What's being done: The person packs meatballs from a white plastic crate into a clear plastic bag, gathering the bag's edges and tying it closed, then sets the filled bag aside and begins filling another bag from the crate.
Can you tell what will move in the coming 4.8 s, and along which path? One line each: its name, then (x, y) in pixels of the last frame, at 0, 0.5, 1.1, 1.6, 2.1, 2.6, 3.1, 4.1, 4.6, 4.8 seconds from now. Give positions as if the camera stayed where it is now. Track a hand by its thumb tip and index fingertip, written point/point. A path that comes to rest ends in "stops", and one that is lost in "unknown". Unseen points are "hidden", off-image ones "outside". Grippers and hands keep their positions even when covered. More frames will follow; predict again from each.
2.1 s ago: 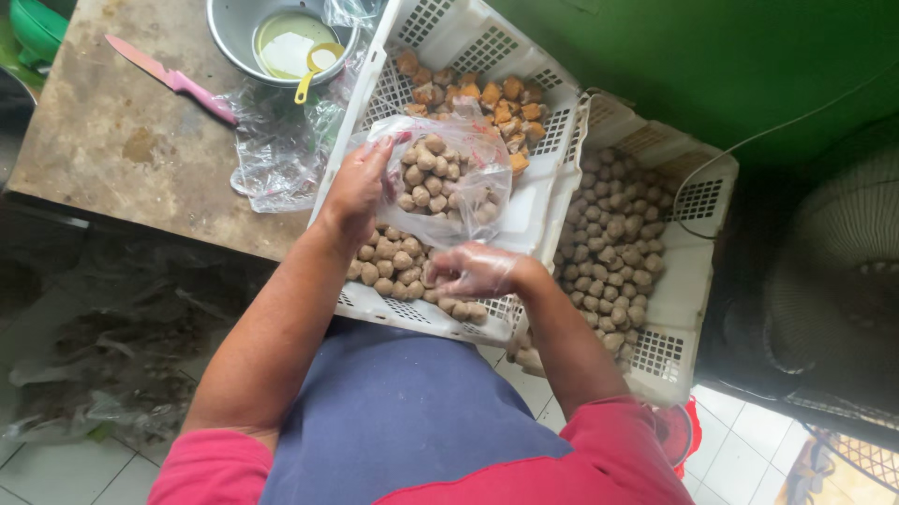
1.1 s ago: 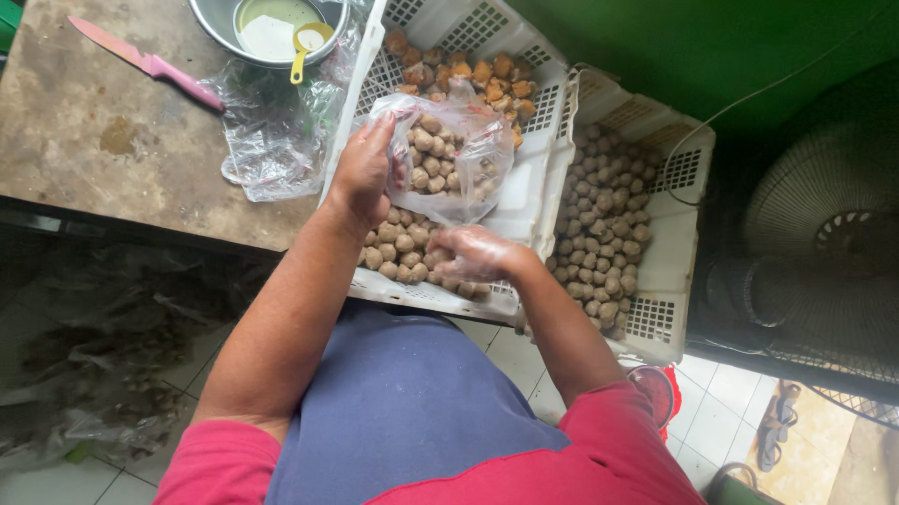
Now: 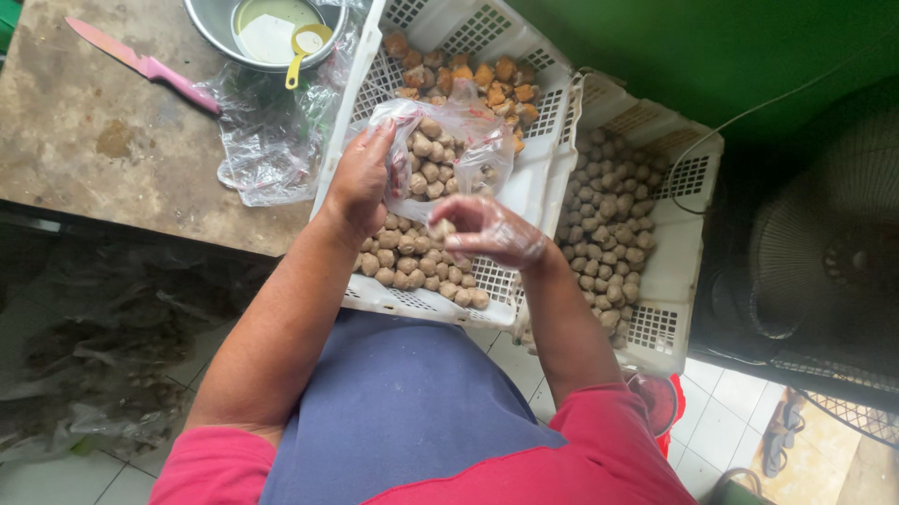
right hand: (445, 246)/(427, 225) (452, 277)/(448, 270) (469, 226)/(465, 219) (463, 220)/(456, 218) (422, 204)/(416, 165) (416, 253)/(416, 244) (427, 200)/(423, 171) (431, 204)/(428, 176) (386, 255)/(390, 249) (431, 287)/(422, 274)

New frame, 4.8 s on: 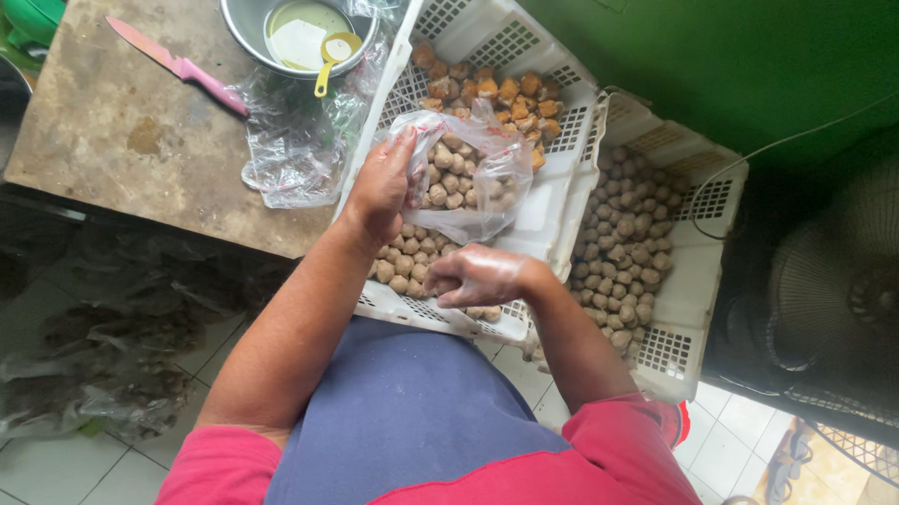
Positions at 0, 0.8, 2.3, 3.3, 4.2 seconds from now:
left hand: (410, 128)/(428, 138) (412, 126)/(429, 137) (409, 133)/(433, 142) (413, 149)/(435, 147) (409, 149)/(433, 148)
right hand: (444, 298)/(435, 284) (360, 220)/(335, 194) (448, 203)/(447, 172) (457, 234)/(455, 208) (480, 275)/(477, 270)

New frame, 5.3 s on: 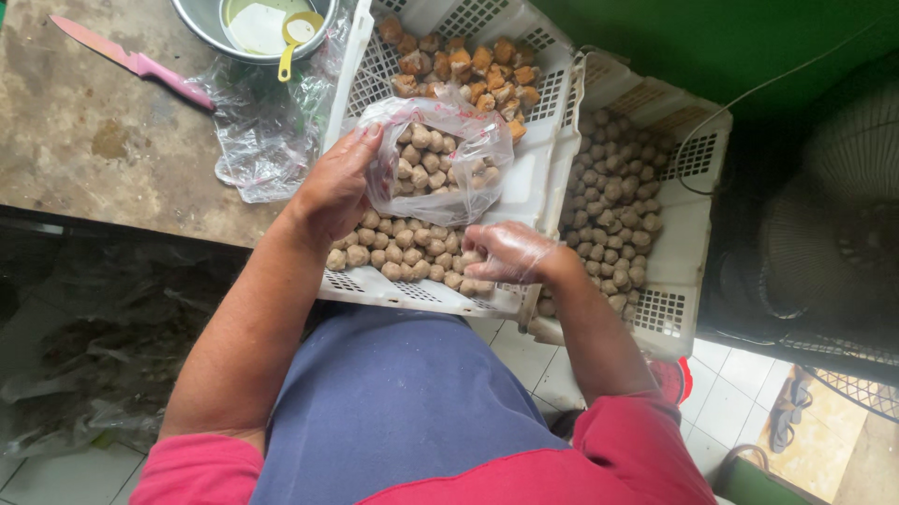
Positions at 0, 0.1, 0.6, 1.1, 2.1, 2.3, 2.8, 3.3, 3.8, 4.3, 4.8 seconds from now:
clear plastic bag of meatballs: (437, 160) (435, 158) (433, 156) (435, 155) (434, 151) (433, 152) (461, 98) (433, 261) (427, 264) (512, 233) (494, 180)
round grey-brown meatball: (472, 258) (466, 227) hidden hidden hidden hidden hidden hidden hidden hidden hidden
left hand: (374, 127)/(400, 122) (372, 126)/(398, 123) (373, 124)/(397, 125) (376, 125)/(396, 126) (383, 126)/(408, 125) (394, 98)/(414, 105) outside/(407, 1) (359, 289)/(402, 296) (376, 325)/(412, 334) (417, 86)/(482, 114) (452, 32)/(501, 58)
right hand: (473, 272)/(474, 250) (464, 239)/(467, 219) (446, 234)/(419, 211) (447, 255)/(442, 234) (420, 188)/(416, 142) (459, 146)/(451, 124) (540, 81)/(547, 64) (541, 314)/(510, 283) (373, 187)/(346, 147) (397, 186)/(389, 153) (445, 282)/(437, 245)

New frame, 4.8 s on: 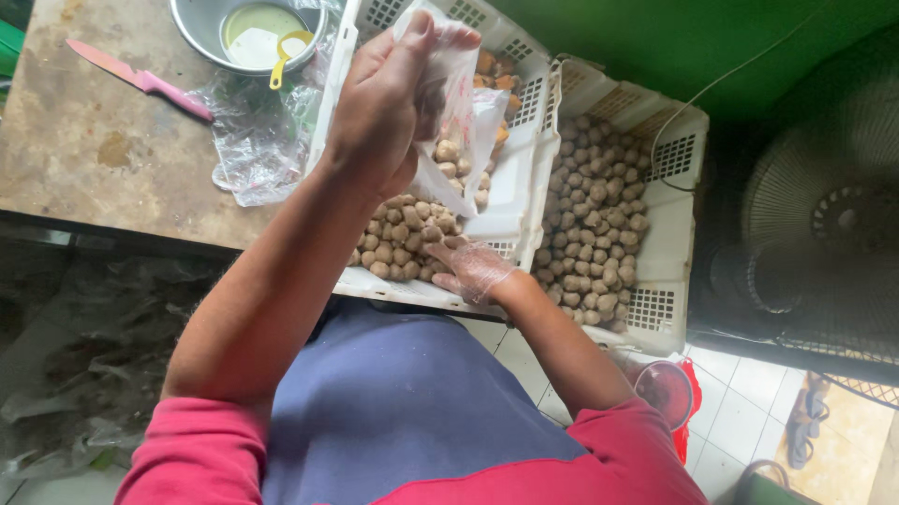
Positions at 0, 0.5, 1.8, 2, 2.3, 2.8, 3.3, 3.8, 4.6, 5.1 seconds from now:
clear plastic bag of meatballs: (455, 147) (402, 191) (426, 183) (426, 183) (426, 183) (426, 183) (414, 173) (430, 180) (430, 193) (424, 189)
left hand: (419, 23)/(466, 47) (340, 161)/(363, 152) (558, 369)/(548, 298) (627, 413)/(605, 359) outside/(630, 494) (516, 392)/(545, 344) (409, 164)/(338, 142) (384, 167)/(385, 160) (368, 188)/(380, 186) (354, 181)/(367, 178)
right hand: (434, 280)/(427, 245) (421, 190)/(449, 146) (531, 121)/(515, 67) (447, 84)/(427, 54) (352, 86)/(335, 64) (249, 57)/(239, 24) (411, 171)/(395, 167) (454, 195)/(459, 140) (460, 273)/(455, 264) (476, 254)/(476, 251)

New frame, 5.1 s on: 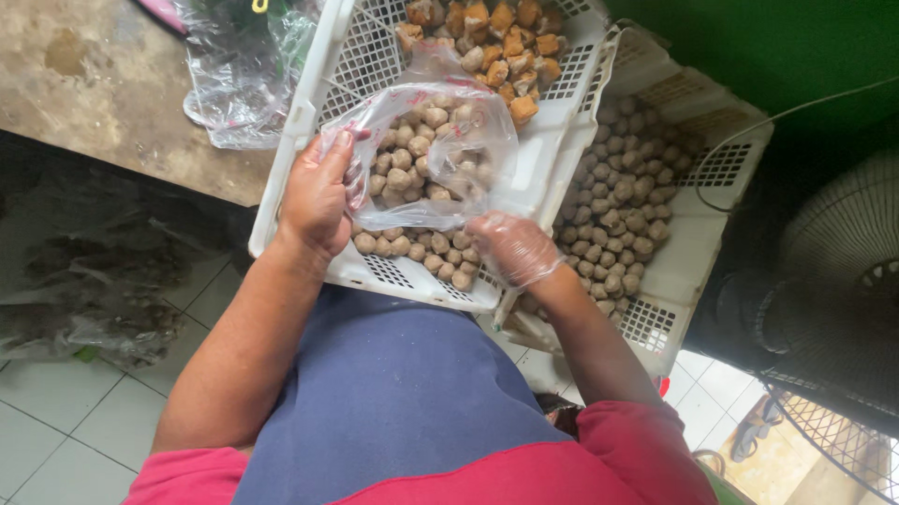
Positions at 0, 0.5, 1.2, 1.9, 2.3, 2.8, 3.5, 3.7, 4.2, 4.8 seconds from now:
clear plastic bag of meatballs: (427, 157) (425, 165) (423, 160) (440, 166) (445, 174) (424, 174) (410, 179) (428, 163) (437, 156) (455, 154)
left hand: (346, 135)/(362, 133) (359, 148)/(366, 132) (368, 131)/(388, 131) (368, 133)/(387, 139) (372, 147)/(388, 152) (359, 144)/(379, 143) (349, 142)/(372, 164) (333, 123)/(356, 130) (412, 133)/(413, 159) (386, 115)/(406, 115)
right hand: (474, 237)/(476, 233) (468, 267)/(457, 247) (457, 144)/(437, 89) (559, 187)/(547, 169) (622, 200)/(650, 182) (447, 239)/(447, 232) (407, 156)/(434, 94) (473, 185)/(473, 114) (487, 100)/(501, 47) (554, 130)/(567, 109)

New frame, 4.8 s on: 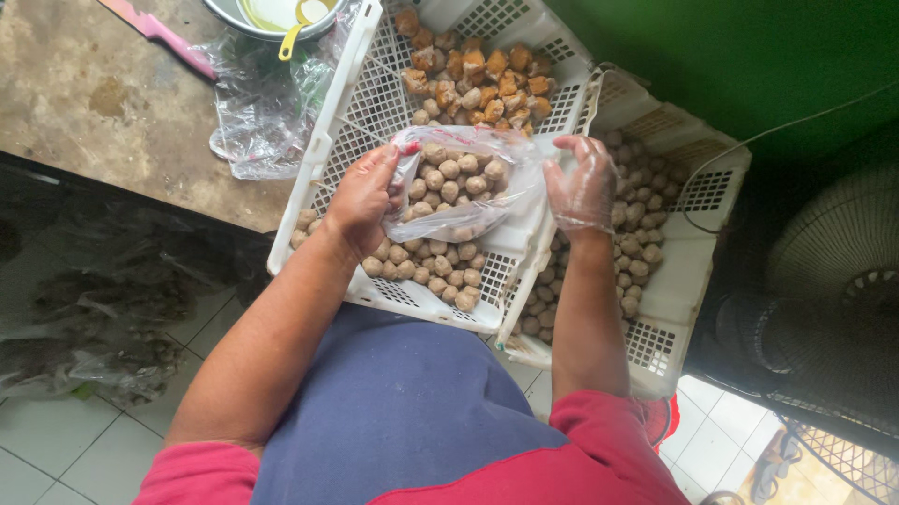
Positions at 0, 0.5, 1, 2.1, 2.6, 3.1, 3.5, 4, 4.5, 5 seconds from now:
left hand: (394, 147)/(413, 148) (389, 155)/(406, 157) (394, 171)/(404, 158) (391, 170)/(406, 162) (378, 166)/(394, 157) (384, 169)/(402, 160) (387, 170)/(405, 160) (383, 176)/(400, 165) (372, 182)/(390, 170) (376, 181)/(392, 171)
right hand: (548, 159)/(559, 140) (455, 257)/(459, 255) (455, 288)/(451, 277) (464, 290)/(461, 280) (474, 285)/(477, 281) (458, 274)/(459, 270) (443, 255)/(453, 232) (460, 251)/(455, 242) (444, 250)/(444, 221) (468, 280)/(470, 281)

